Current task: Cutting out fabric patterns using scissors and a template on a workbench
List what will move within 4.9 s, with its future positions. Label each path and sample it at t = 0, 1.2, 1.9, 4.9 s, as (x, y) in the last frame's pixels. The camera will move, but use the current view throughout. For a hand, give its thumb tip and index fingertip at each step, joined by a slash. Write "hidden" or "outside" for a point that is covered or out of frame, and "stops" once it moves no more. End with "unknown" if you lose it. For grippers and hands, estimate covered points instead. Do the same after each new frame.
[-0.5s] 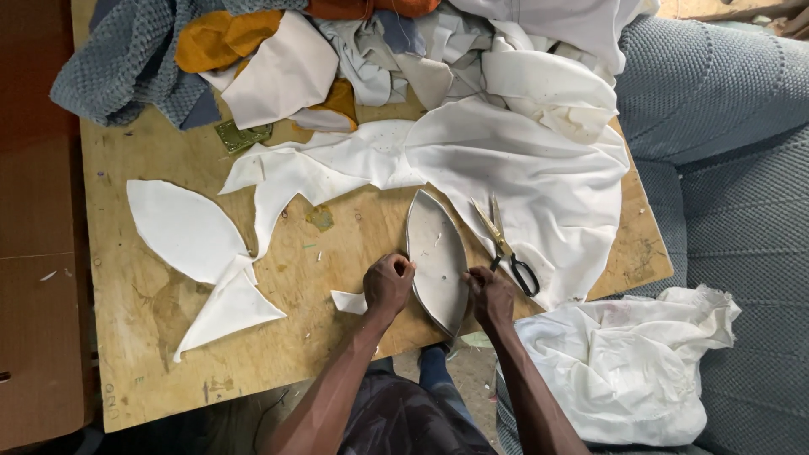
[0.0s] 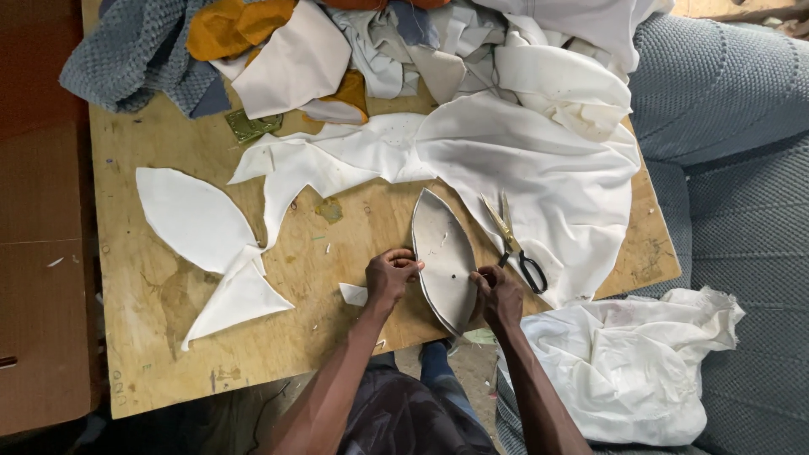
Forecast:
grey and teal leaf-shaped template: (444, 260) (420, 257) (434, 262) hidden
white leaf-shaped fabric cutout: hidden (397, 286) (195, 194) (175, 214)
left hand: (423, 265)/(410, 256) (392, 258)/(379, 254) (165, 211)/(152, 199) unknown
right hand: (471, 271)/(477, 270) (447, 274)/(457, 276) (462, 258)/(468, 264) (490, 278)/(514, 271)

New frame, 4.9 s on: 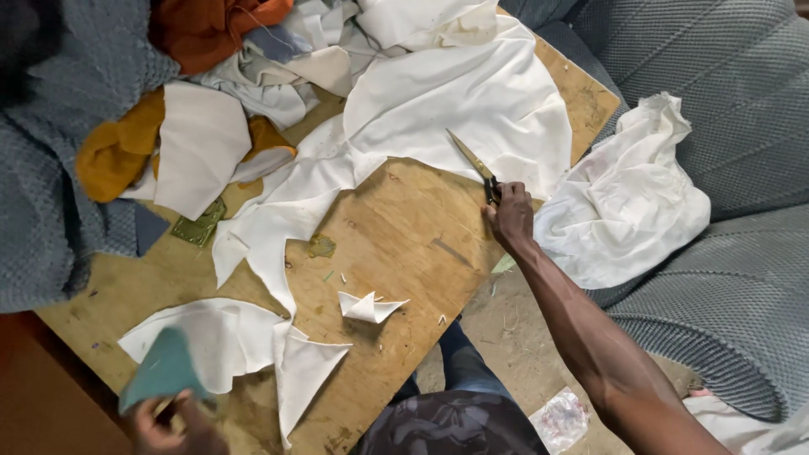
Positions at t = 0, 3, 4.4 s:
small white fabric scrap: (369, 308) (369, 308) (446, 226)
right hand: (486, 209)/(500, 190) (414, 294)/(414, 296) (463, 227)/(466, 219)

